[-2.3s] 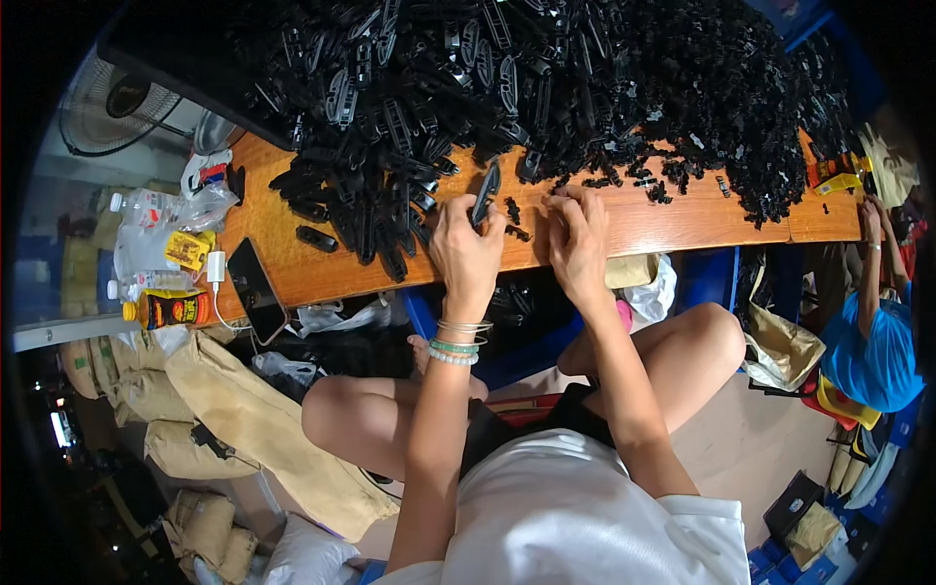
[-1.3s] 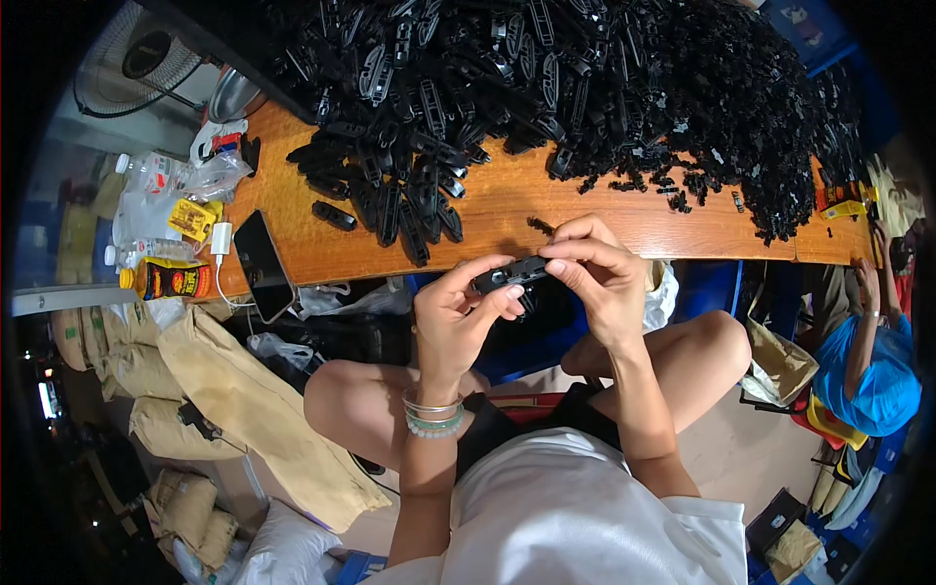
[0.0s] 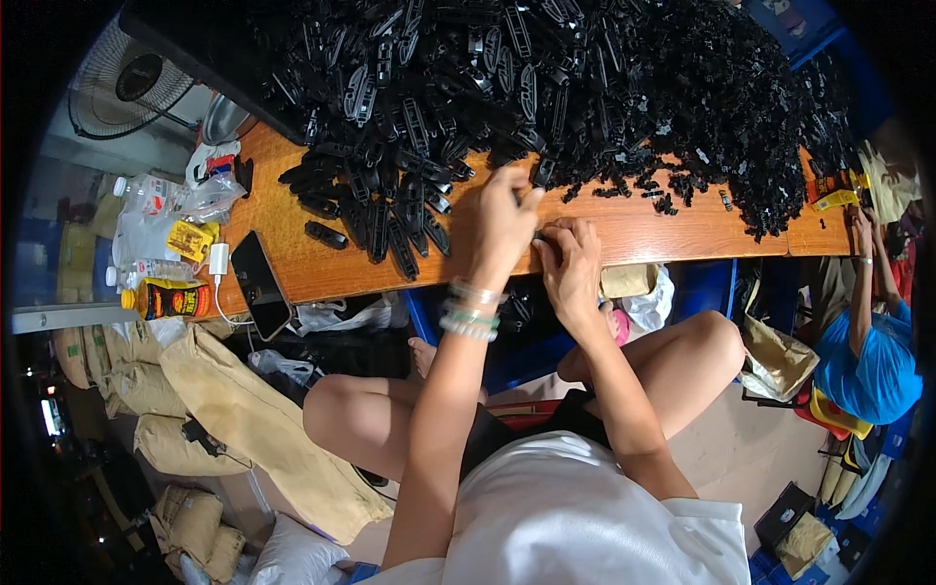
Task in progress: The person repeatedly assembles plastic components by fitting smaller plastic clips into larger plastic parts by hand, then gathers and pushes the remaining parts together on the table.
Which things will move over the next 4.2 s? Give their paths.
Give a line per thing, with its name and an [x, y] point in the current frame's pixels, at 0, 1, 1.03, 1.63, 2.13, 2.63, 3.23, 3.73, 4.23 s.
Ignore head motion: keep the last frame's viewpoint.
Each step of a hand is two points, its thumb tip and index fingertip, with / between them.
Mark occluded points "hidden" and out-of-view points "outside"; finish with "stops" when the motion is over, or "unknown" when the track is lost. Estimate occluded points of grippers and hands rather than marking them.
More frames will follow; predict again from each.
black oblong plastic housing: hidden [554, 164] [554, 164] [557, 160] [501, 225] [525, 275] [541, 250] hidden hidden
black oblong plastic housing: hidden hidden hidden hidden hidden hidden hidden [472, 91] [495, 238]
small black plastic clip: [543, 237] [543, 271] [543, 271] hidden hidden hidden hidden hidden hidden
small black plastic clip: hidden hidden hidden hidden [570, 227] [539, 271] hidden hidden hidden
small black plastic clip: hidden hidden hidden hidden hidden hidden hidden [551, 215] [542, 233]
left hand: [541, 183]/[527, 179] [531, 279]/[526, 268] [530, 280]/[525, 269] [561, 174]/[535, 176] [503, 238]/[485, 227] [529, 288]/[523, 261] [532, 242]/[532, 242] [484, 135]/[488, 113] [507, 234]/[492, 223]
right hand: [545, 244]/[552, 229] [552, 286]/[555, 269] [549, 290]/[553, 273] [551, 229]/[552, 222] [585, 229]/[579, 215] [552, 272]/[551, 258] [554, 262]/[551, 244] [549, 222]/[550, 212] [560, 242]/[561, 231]

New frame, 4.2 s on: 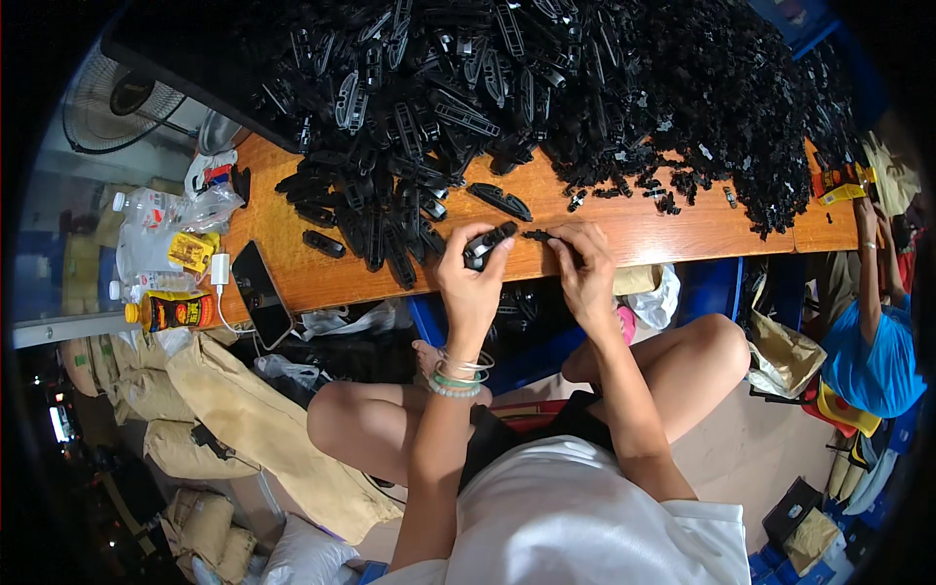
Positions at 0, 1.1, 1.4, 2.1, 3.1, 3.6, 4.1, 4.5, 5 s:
black oblong plastic housing: [488, 243] [520, 281] [511, 305] hidden hidden hidden hidden hidden hidden
black oblong plastic housing: [500, 200] [500, 200] [500, 200] [518, 233] [530, 264] hidden hidden hidden hidden
black oblong plastic housing: hidden hidden hidden hidden hidden hidden [481, 244] [471, 247] [508, 305]
small black plastic clip: [537, 235] [535, 277] hidden hidden hidden hidden hidden hidden hidden
small black plastic clip: [576, 200] [576, 200] [576, 200] [584, 229] [545, 261] hidden hidden hidden hidden
left hand: [500, 239]/[485, 229] [521, 289]/[517, 277] [516, 304]/[519, 291] [491, 241]/[491, 223] [532, 262]/[531, 246] [502, 174]/[513, 148] [490, 241]/[470, 237] [480, 246]/[462, 250] [519, 291]/[514, 281]
right hand: [556, 244]/[556, 233] [539, 290]/[545, 266] [542, 306]/[543, 292] [596, 218]/[588, 204] [558, 271]/[556, 254] [566, 207]/[566, 199] [561, 217]/[568, 206] [551, 219]/[555, 212] [535, 266]/[532, 253]

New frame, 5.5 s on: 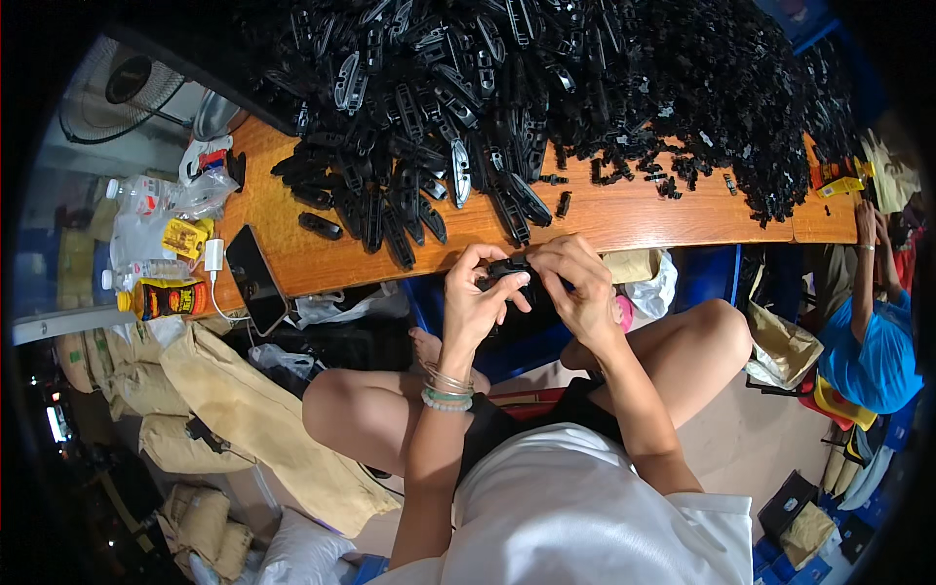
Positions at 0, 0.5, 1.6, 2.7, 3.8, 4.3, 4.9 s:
black oblong plastic housing: [528, 200] [528, 200] [528, 189] [546, 285] hidden hidden hidden
black oblong plastic housing: [509, 214] [509, 214] [509, 214] [509, 214] [509, 214] [483, 229] [498, 322]
small black plastic clip: [563, 205] [563, 205] [575, 200] [566, 287] hidden hidden hidden
small black plastic clip: hidden hidden hidden hidden hidden [579, 233] [513, 310]
left hand: [523, 273]/[506, 258] [527, 282]/[518, 267] [517, 196]/[526, 177] [558, 294]/[546, 263] [504, 262]/[508, 261] [494, 234]/[476, 230] [514, 325]/[505, 305]
right hand: [541, 269]/[536, 257] [552, 279]/[548, 267] [576, 208]/[575, 198] [571, 278]/[567, 271] [558, 187]/[557, 179] [578, 222]/[567, 209] [533, 311]/[529, 305]

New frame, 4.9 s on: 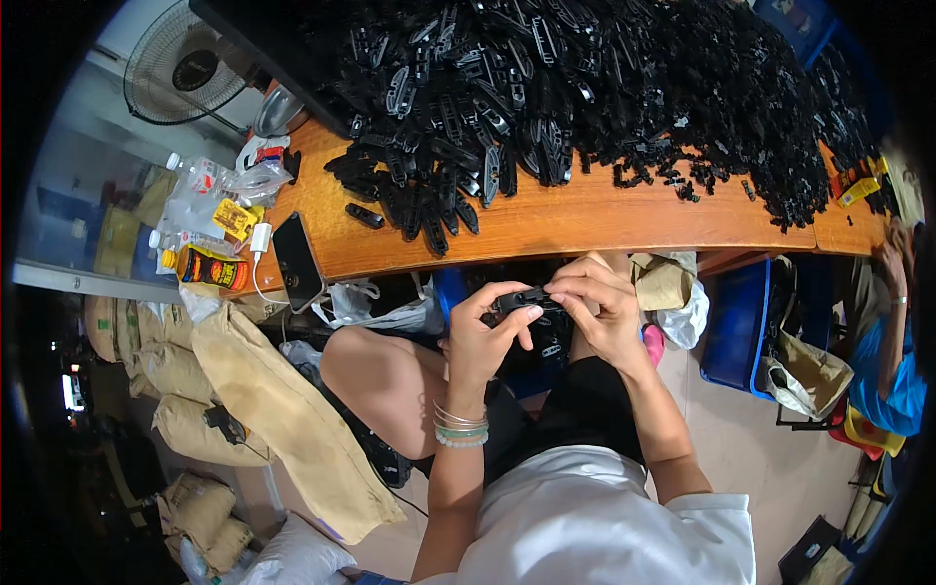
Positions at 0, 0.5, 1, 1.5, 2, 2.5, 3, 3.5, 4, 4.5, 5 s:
black oblong plastic housing: [521, 300] [551, 301] hidden hidden hidden hidden hidden hidden hidden hidden hidden
black oblong plastic housing: hidden hidden hidden [527, 165] [564, 224] [529, 262] [507, 256] hidden hidden hidden hidden
black oblong plastic housing: [490, 173] [490, 173] [490, 173] [490, 173] [490, 173] [490, 173] [490, 173] [487, 179] [550, 262] [536, 268] [541, 267]
small black plastic clip: [537, 294] [567, 299] hidden hidden hidden hidden hidden hidden hidden hidden hidden
small black plastic clip: hidden hidden [624, 187] [612, 204] [590, 227] [545, 260] hidden hidden hidden hidden hidden
small black plastic clip: hidden hidden hidden hidden [614, 175] [614, 175] [614, 175] [597, 208] [563, 258] [552, 267] [557, 266]
left hand: [538, 311]/[530, 293] [552, 311]/[553, 298] [553, 219]/[541, 212] [547, 195]/[541, 173] [544, 229]/[549, 219] [541, 272]/[541, 256] [506, 213]/[502, 218] [490, 190]/[476, 178] [559, 277]/[554, 247] [556, 288]/[545, 272] [548, 288]/[538, 273]
right hand: [556, 298]/[552, 288] [568, 312]/[566, 291] [639, 194]/[639, 180] [626, 211]/[621, 199] [600, 230]/[597, 224] [559, 264]/[560, 245] [620, 193]/[628, 186] [608, 221]/[613, 210] [569, 270]/[566, 252] [575, 284]/[571, 266] [568, 284]/[571, 259]

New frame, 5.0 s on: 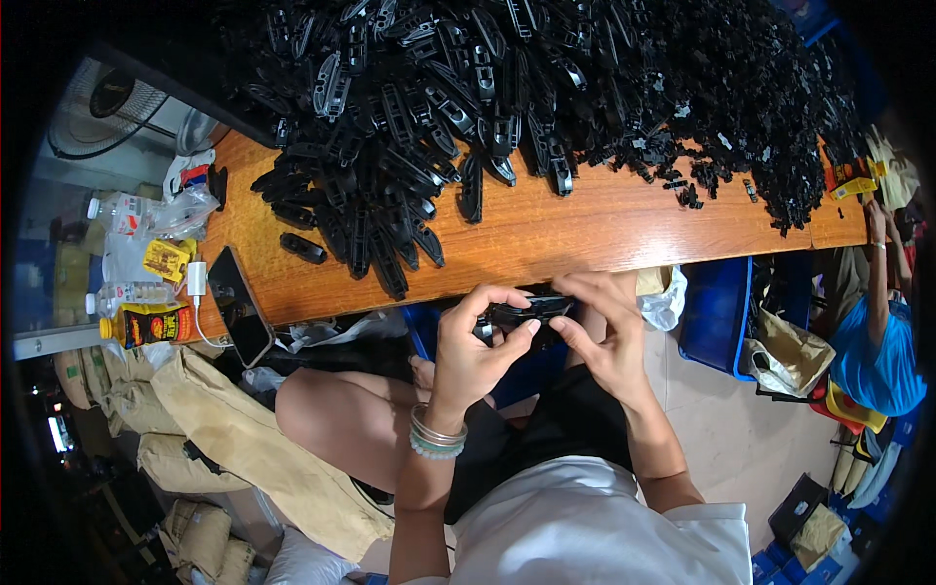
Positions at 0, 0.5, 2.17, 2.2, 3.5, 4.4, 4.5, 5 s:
black oblong plastic housing: hidden hidden [505, 190] [505, 190] [511, 191] [522, 303] stops
small black plastic clip: hidden hidden hidden hidden [546, 229] [541, 298] stops
left hand: [533, 325]/[520, 308] [541, 311]/[533, 287] [498, 271]/[481, 256] [497, 275]/[481, 256] [500, 218]/[488, 195] [524, 317]/[522, 292] stops
right hand: [556, 319]/[560, 290] [605, 269]/[608, 263] [557, 251]/[558, 230] [561, 251]/[561, 233] [556, 243]/[567, 228] [563, 308]/[561, 291] [564, 309]/[563, 292] [546, 325]/[550, 298]

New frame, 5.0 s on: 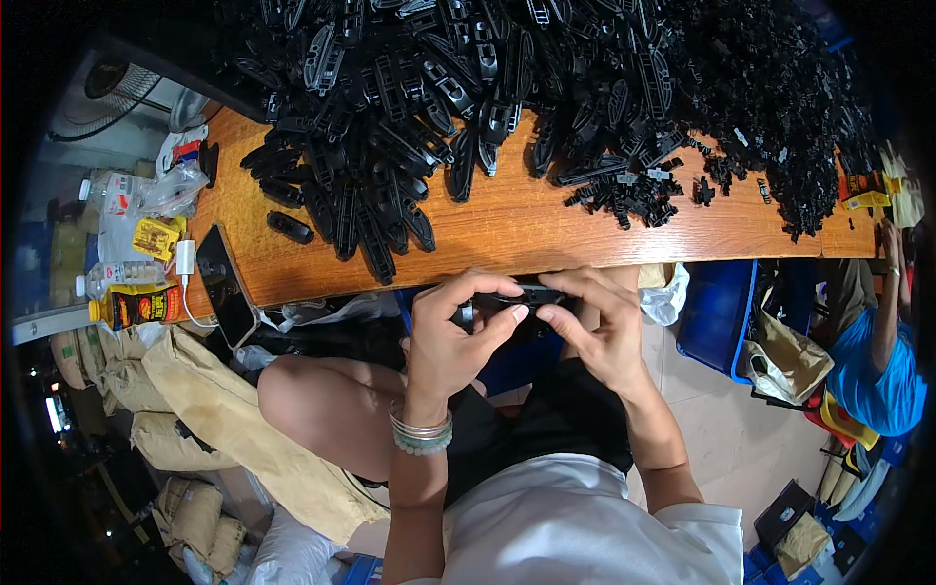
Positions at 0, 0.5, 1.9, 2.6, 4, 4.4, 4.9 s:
black oblong plastic housing: [589, 170] [589, 170] [589, 170] [581, 178] [530, 259] [527, 289] hidden
small black plastic clip: hidden hidden hidden [588, 203] [545, 254] [542, 281] hidden
left hand: [520, 306]/[513, 286] [558, 212]/[554, 200] [543, 281]/[541, 259] [549, 182]/[533, 194] [530, 274]/[524, 245] [523, 296]/[520, 276] [525, 179]/[507, 152]
right hand: [541, 317]/[547, 288] [644, 227]/[653, 211] [568, 286]/[571, 260] [603, 214]/[604, 195] [560, 255]/[564, 239] [543, 300]/[549, 269] [600, 202]/[595, 175]

